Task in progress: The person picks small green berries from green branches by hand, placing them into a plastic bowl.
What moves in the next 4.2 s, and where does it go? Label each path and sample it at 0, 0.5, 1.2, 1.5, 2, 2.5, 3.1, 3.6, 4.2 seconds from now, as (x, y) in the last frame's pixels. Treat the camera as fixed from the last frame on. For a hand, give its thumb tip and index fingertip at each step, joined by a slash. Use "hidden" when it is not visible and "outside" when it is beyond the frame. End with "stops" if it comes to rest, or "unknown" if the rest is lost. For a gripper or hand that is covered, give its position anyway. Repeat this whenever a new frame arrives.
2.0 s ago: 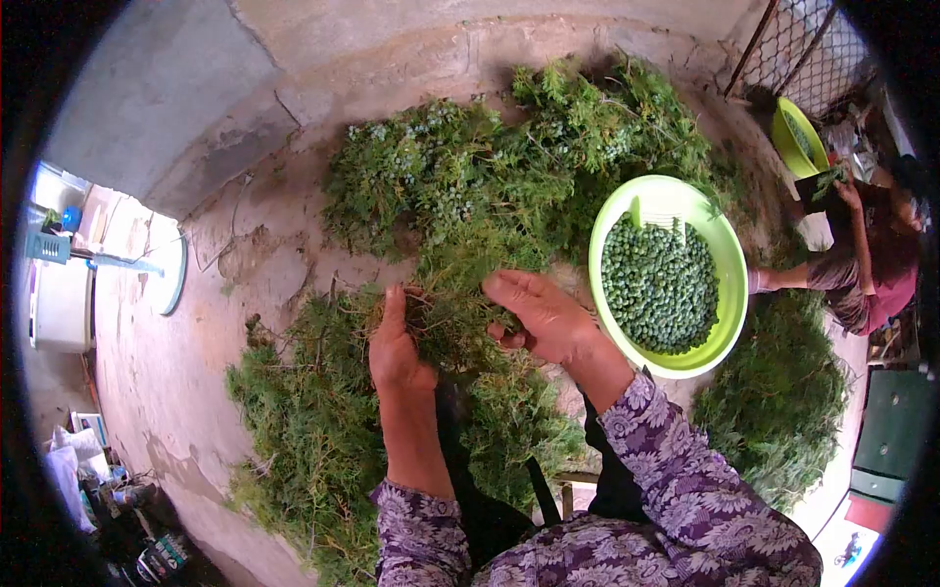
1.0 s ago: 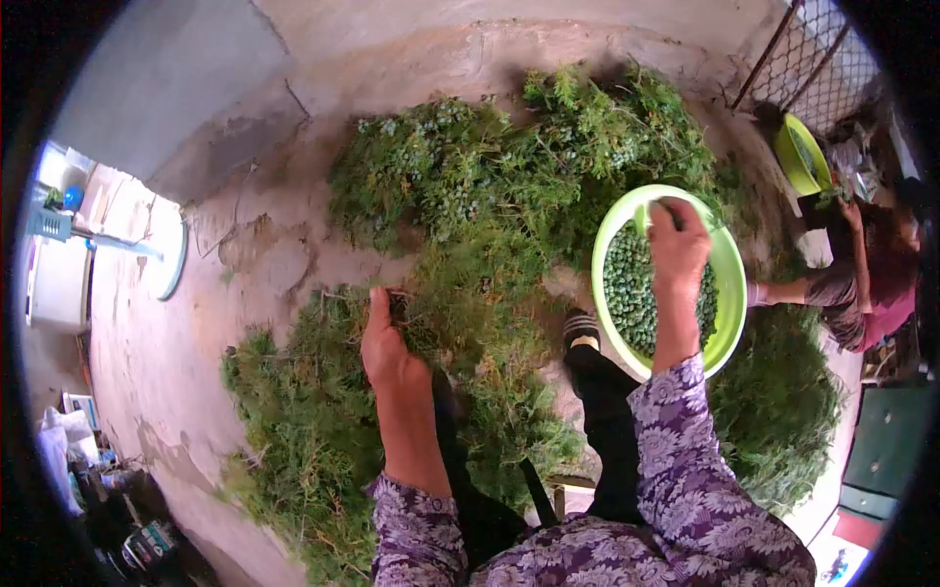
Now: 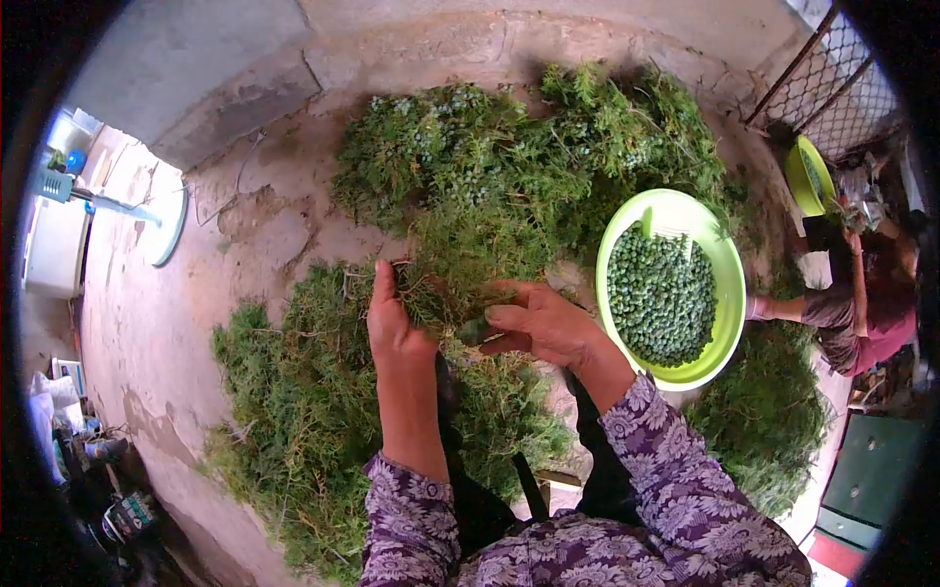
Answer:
green cypress branch: (455, 282) (459, 284) (474, 286) (417, 290) (455, 283) (465, 289) (470, 298) (486, 293) (441, 300)
left hand: (382, 260)/(410, 252) (388, 262)/(411, 256) (391, 263)/(409, 260) (354, 273)/(372, 269) (378, 264)/(399, 261) (392, 259)/(419, 258) (394, 257)/(414, 266) (417, 253)/(435, 262) (375, 265)/(389, 268)
right hand: (490, 310)/(473, 293) (483, 324)/(470, 310) (503, 332)/(501, 343) (566, 297)/(542, 296) (486, 330)/(471, 325) (463, 330)/(450, 317) (481, 352)/(465, 370) (497, 349)/(488, 355) (492, 392)/(476, 405)

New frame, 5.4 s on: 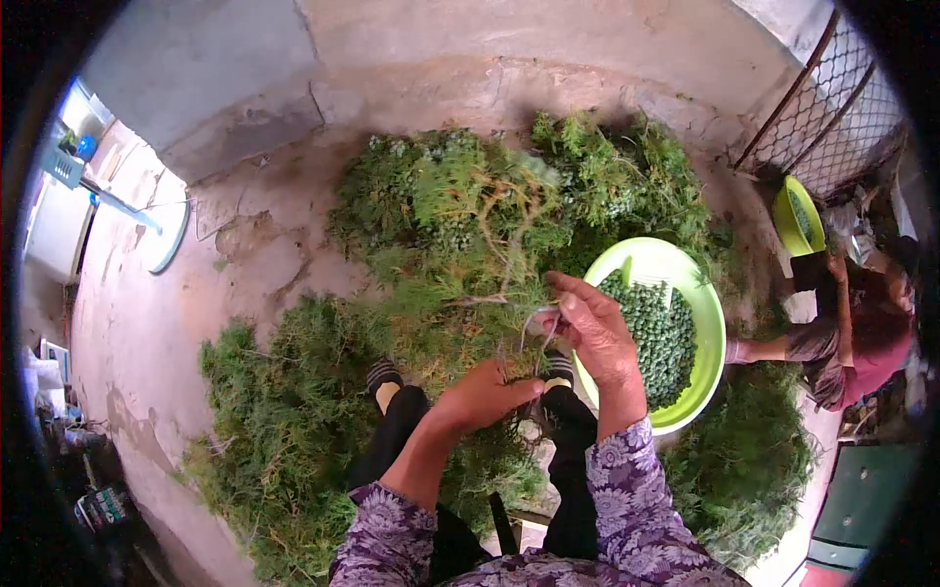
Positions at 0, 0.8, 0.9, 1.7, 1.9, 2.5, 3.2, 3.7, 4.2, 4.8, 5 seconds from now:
green cypress branch: (473, 264) (457, 295) (458, 297) (497, 308) (505, 316) (510, 339) (495, 363) (499, 369) (424, 313) (434, 309) (457, 299)
left hand: (540, 383)/(537, 383) (458, 314)/(421, 289) (451, 307)/(422, 290) (480, 315)/(494, 313) (490, 324)/(505, 325) (505, 351)/(509, 366) (504, 361)/(505, 375) (506, 357)/(512, 371) (330, 312)/(338, 330) (350, 301)/(366, 304) (409, 299)/(430, 304)
right hand: (568, 296)/(559, 277) (506, 326)/(508, 315) (495, 335)/(497, 325) (579, 277)/(564, 267) (552, 292)/(536, 282) (589, 281)/(584, 277) (510, 342)/(496, 334) (523, 325)/(511, 320) (670, 293)/(682, 278) (495, 359)/(507, 306) (458, 383)/(474, 330)

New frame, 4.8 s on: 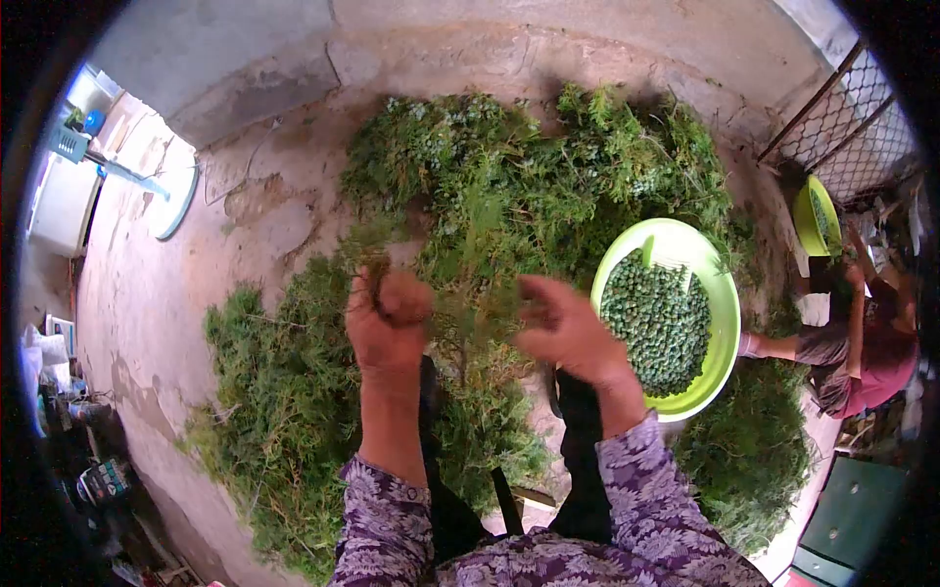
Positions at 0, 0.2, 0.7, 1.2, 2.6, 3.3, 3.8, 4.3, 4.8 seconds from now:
green cypress branch: (455, 279) (479, 269) (499, 249) (484, 262) hidden hidden hidden hidden hidden
green cypress branch with berries: hidden hidden hidden hidden (477, 272) (511, 285) (554, 291) (526, 338) (505, 331)
left hand: (363, 266)/(381, 270) (428, 266)/(451, 273) (592, 396)/(590, 344) (587, 411)/(580, 358) (528, 383)/(532, 352) (535, 387)/(531, 357) (571, 336)/(559, 276) (541, 365)/(538, 353) (519, 337)/(519, 343)
right hand: (517, 336)/(531, 279) (474, 359)/(494, 303) (541, 308)/(529, 294) (537, 310)/(533, 282) (489, 293)/(490, 289) (519, 319)/(516, 312) (584, 315)/(568, 302) (569, 320)/(560, 328) (569, 290)/(556, 292)

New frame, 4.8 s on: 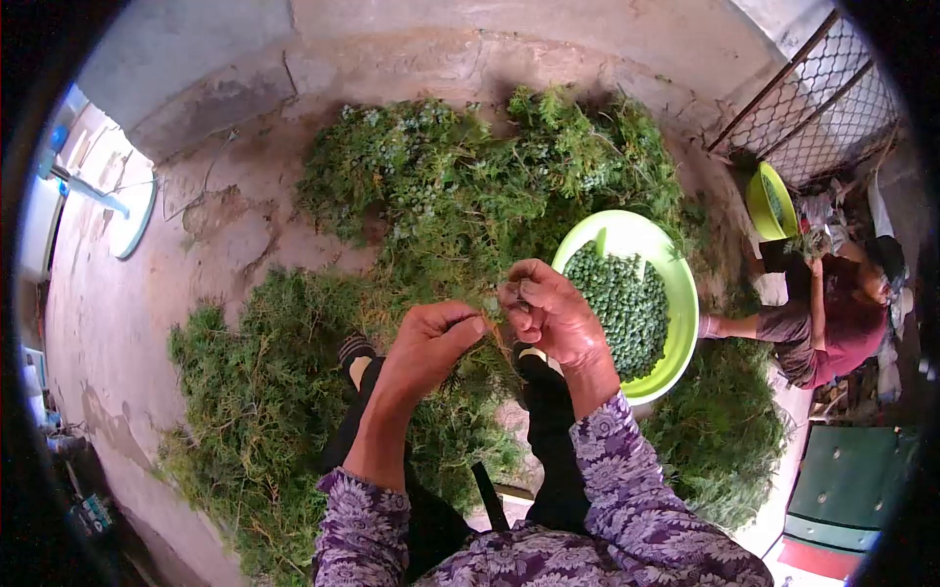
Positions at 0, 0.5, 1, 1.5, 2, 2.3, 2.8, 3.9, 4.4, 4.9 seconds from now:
green cypress branch with berries: (470, 320) (481, 326) (461, 328) (479, 317) (469, 303) (468, 305) (467, 308) (412, 309) (425, 299) (473, 253)
left hand: (483, 325)/(484, 331) (492, 310)/(497, 314) (451, 289)/(454, 289) (477, 294)/(486, 280) (484, 302)/(487, 300) (485, 311)/(490, 319) (488, 316)/(492, 326) (326, 266)/(336, 267) (308, 257)/(352, 239) (470, 294)/(436, 266)
right hand: (528, 276)/(516, 279) (503, 279)/(504, 279) (485, 314)/(486, 294) (509, 276)/(496, 278) (509, 275)/(498, 282) (526, 261)/(521, 266) (490, 299)/(486, 294) (465, 327)/(456, 268) (446, 325)/(436, 309) (479, 274)/(489, 273)

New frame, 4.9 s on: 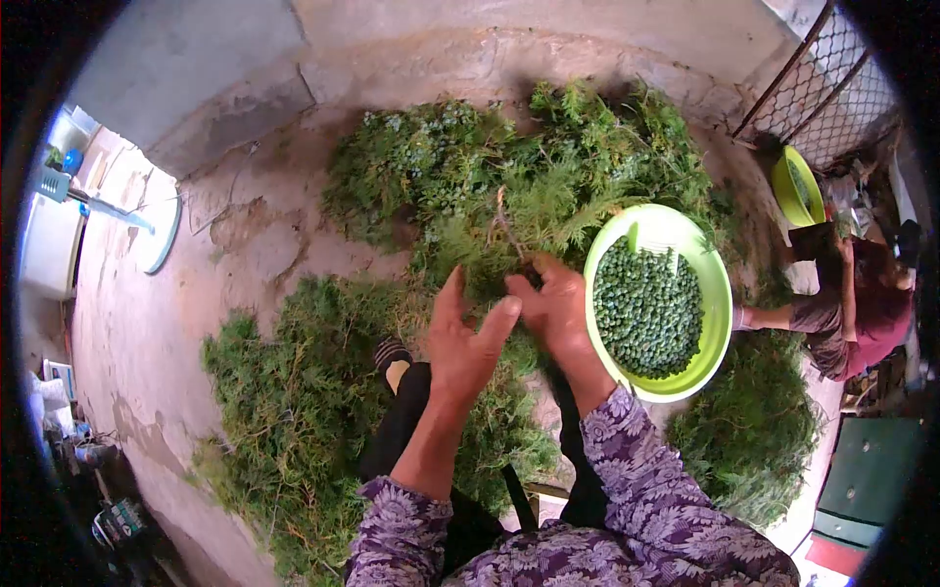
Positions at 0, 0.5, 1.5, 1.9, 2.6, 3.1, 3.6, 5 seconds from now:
green cypress branch with berries: (507, 257) (454, 288) (439, 297) (450, 309) (446, 313) (454, 313) (439, 314) (464, 302)
left hand: (506, 301)/(470, 272) (410, 272)/(429, 259) (377, 275)/(408, 258) (391, 298)/(407, 278) (386, 292)/(399, 275) (404, 285)/(424, 264) (368, 295)/(388, 272) (435, 277)/(459, 269)
right hand: (514, 279)/(523, 277) (534, 267)/(528, 255) (509, 293)/(511, 283) (543, 271)/(548, 260) (519, 277)/(504, 278) (510, 295)/(511, 289) (661, 250)/(675, 234) (515, 314)/(504, 280)

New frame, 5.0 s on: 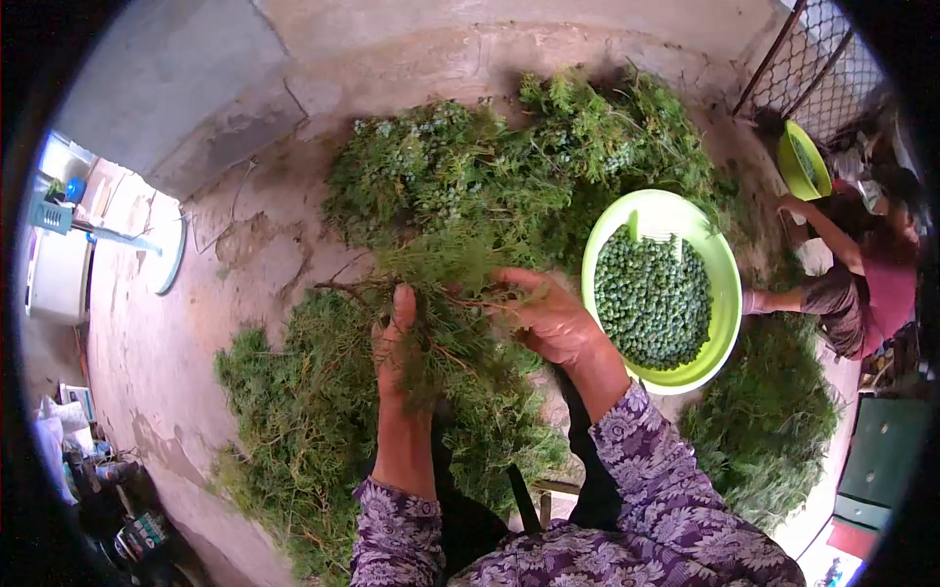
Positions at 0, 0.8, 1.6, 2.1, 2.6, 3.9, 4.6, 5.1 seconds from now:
green cypress branch with berries: (441, 308) (441, 305) (436, 302) (436, 299) (426, 302) (424, 302) (430, 302) (398, 293)
left hand: (405, 287)/(433, 276) (376, 299)/(400, 283) (391, 295)/(414, 282) (371, 297)/(397, 282) (372, 295)/(398, 282) (372, 298)/(393, 285) (381, 295)/(404, 281) (337, 305)/(348, 294)
right hand: (493, 317)/(485, 283) (521, 287)/(516, 282) (492, 304)/(479, 299) (525, 265)/(520, 260) (496, 295)/(476, 270) (510, 295)/(496, 283) (470, 325)/(463, 315) (615, 247)/(616, 227)

